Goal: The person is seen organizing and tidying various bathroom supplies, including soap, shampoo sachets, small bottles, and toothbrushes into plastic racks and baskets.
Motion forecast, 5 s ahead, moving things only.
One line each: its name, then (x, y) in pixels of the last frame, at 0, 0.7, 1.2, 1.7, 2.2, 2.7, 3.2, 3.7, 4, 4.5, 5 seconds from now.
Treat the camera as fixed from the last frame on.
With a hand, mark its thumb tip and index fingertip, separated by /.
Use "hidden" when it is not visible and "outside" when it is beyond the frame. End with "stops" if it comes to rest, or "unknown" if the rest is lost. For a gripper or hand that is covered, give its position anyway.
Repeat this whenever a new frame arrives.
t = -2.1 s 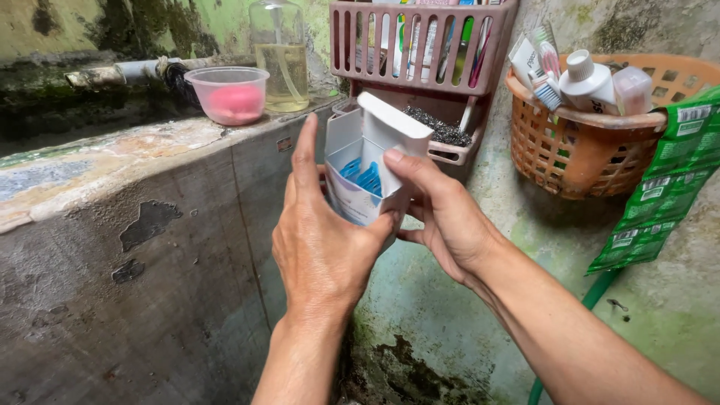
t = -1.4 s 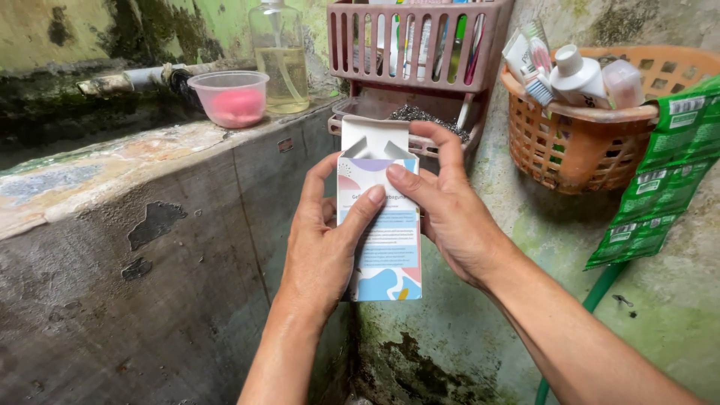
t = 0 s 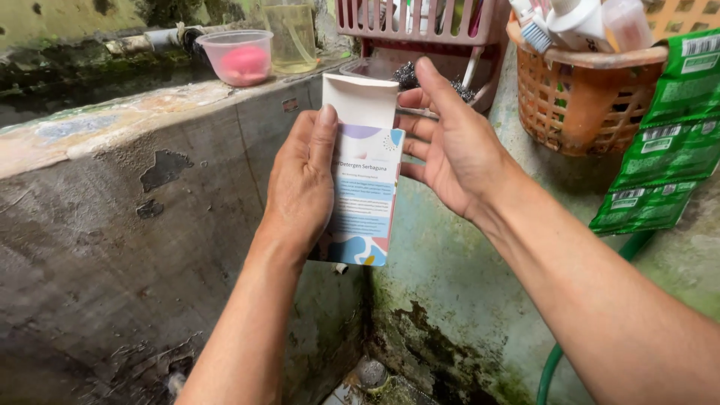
laundry gel carton: (358, 189) (353, 158) (317, 148) (314, 151) (320, 154) (321, 144) (331, 114) (347, 8) outside outside (335, 40)
left hand: (326, 109)/(351, 136) (308, 71)/(320, 90) (268, 62)/(305, 83) (271, 63)/(289, 78) (277, 67)/(298, 84) (275, 58)/(309, 82) (366, 127)/(300, 33) (378, 17)/outside (369, 10)/outside (370, 4)/outside (358, 44)/(292, 1)
right hand: (428, 68)/(394, 100) (389, 67)/(371, 75) (366, 57)/(369, 82) (358, 68)/(363, 81) (358, 77)/(358, 79) (332, 86)/(342, 76) (333, 69)/(332, 49) outside outside outside outside

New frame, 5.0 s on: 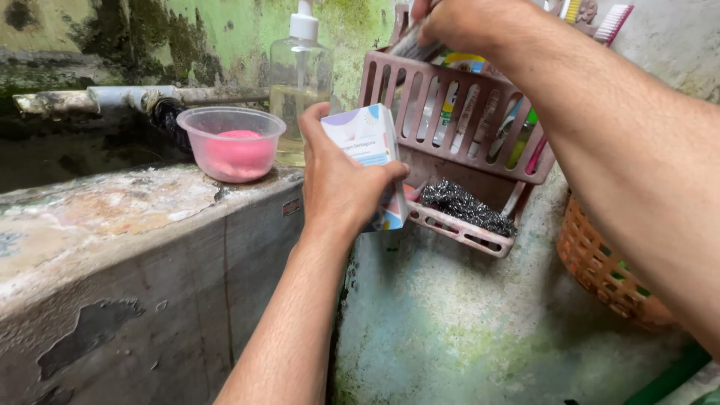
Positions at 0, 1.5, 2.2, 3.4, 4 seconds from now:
laundry gel carton: (371, 160) (488, 269) (463, 278) (416, 270) (421, 249)
wooden scrub brush: (409, 43) (504, 193) (485, 196) (443, 198) (453, 187)
left hand: (400, 170)/(320, 106) (507, 304)/(482, 190) (483, 308)/(466, 217) (433, 298)/(414, 202) (445, 261)/(391, 177)
right hand: (415, 36)/(415, 24) (528, 220)/(543, 188) (485, 203)/(496, 181) (451, 195)/(444, 180) (487, 176)/(479, 169)

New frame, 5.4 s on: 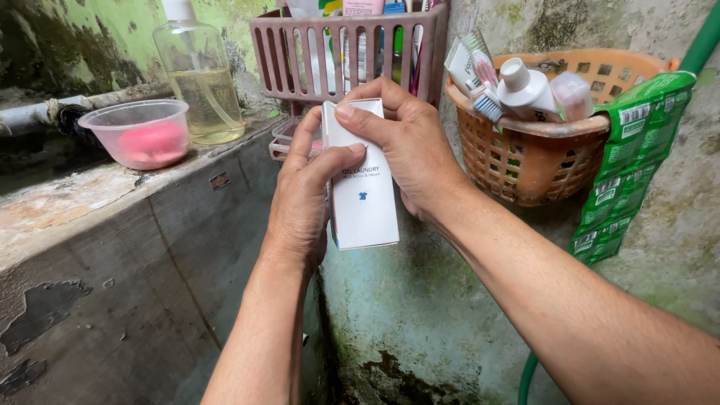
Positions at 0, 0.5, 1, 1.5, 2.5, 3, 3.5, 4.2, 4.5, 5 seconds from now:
laundry gel carton: (362, 177) (354, 157) (325, 119) (301, 108) outside outside outside outside outside outside
left hand: (353, 151)/(329, 107) (315, 99)/(321, 103) (280, 58)/(288, 65) (268, 44)/(279, 43) outside (270, 11)/outside (287, 35)/outside (276, 59)/(276, 8) (271, 50)/(272, 6) (289, 42)/(279, 11)
right hand: (344, 108)/(344, 110) (341, 131)/(336, 97) (375, 79)/(342, 90) (370, 57)/(336, 75) outside outside outside outside outside (304, 11)/(326, 6)

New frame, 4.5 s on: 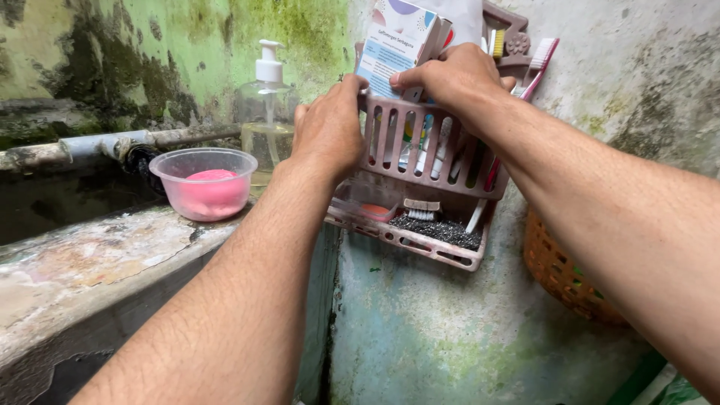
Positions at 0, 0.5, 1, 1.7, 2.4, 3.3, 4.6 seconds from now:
laundry gel carton: (398, 56) (383, 82) (380, 86) (408, 115) stops
white Lifebuoy refill pouch: (461, 28) (461, 28) (461, 28) (461, 28) (461, 28) (398, 55) (410, 56)
pink cosmetic tube: hidden hidden hidden (428, 83) (477, 63) (480, 54) (550, 33)
left hand: (352, 127)/(361, 88) (373, 123)/(366, 93) (381, 123)/(372, 93) (390, 121)/(385, 91) (406, 114)/(418, 95) (421, 124)/(431, 108) (469, 106)/(461, 64)
right hand: (397, 87)/(419, 81) (391, 97)/(407, 92) (414, 87)/(408, 95) (428, 55)/(432, 56) (440, 65)/(464, 56) (488, 40)/(484, 51) (532, 60)/(562, 66)

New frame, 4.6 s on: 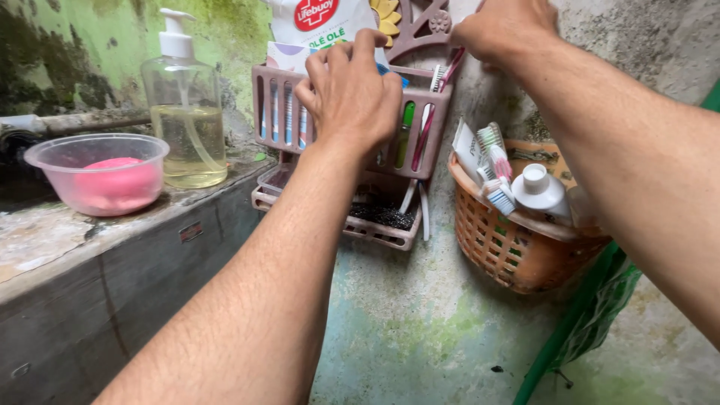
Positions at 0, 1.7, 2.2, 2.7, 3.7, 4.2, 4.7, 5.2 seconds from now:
white Lifebuoy refill pouch: (323, 27) (323, 17) (362, 74) stops
pink cosmetic tube: (464, 11) hidden hidden hidden hidden hidden (350, 81) (350, 81)
small bottle of amber liquid: hidden (423, 54) (417, 28) outside (335, 53) (349, 54) (366, 112) (378, 196)
magenta toothbrush: (436, 101) (395, 78) (416, 159) (416, 159) (416, 159) (416, 159) (416, 159) hidden
left hand: (389, 82)/(379, 39) (393, 56)/(366, 49) (437, 63)/outside outside (340, 57)/(333, 71) (355, 59)/(342, 71) (391, 101)/(385, 107) (407, 206)/(392, 195)
right hand: (449, 38)/(476, 44) (440, 29)/(429, 17) unknown

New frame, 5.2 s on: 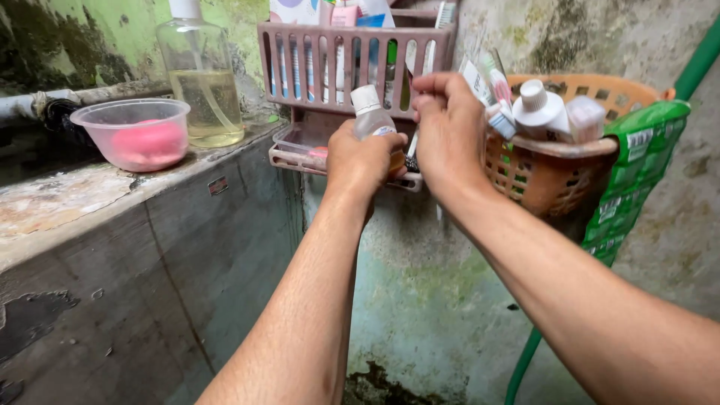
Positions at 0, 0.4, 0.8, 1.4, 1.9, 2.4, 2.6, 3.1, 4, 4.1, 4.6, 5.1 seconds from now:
small bottle of amber liquid: (376, 129) (395, 165) (388, 161) (385, 83) (430, 137) (432, 144) (434, 142) (439, 146) (439, 150) (439, 148) (436, 149) (432, 147)
blue and white toothbrush: (440, 211) (435, 165) (429, 159) (422, 133) (432, 92) (446, 30) (450, 26) hidden hidden hidden hidden hidden
left hand: (402, 136)/(389, 129) (417, 178)/(399, 166) (410, 172)/(391, 163) (410, 100)/(396, 95) (445, 153)/(444, 156) (445, 168)/(444, 171) (447, 166)/(445, 166) (451, 173)/(449, 169) (445, 179)/(444, 171) (444, 179)/(442, 171) (441, 181)/(438, 156) (438, 178)/(440, 157)
right hand: (423, 98)/(418, 88) (444, 201)/(450, 184) (430, 207)/(432, 196) (426, 167)/(429, 156) (437, 154)/(428, 144) (459, 118)/(428, 124) (447, 87)/(428, 103) outside (399, 26)/(413, 22) (395, 36)/(422, 25) (400, 16)/(404, 18) (393, 26)/(392, 35)

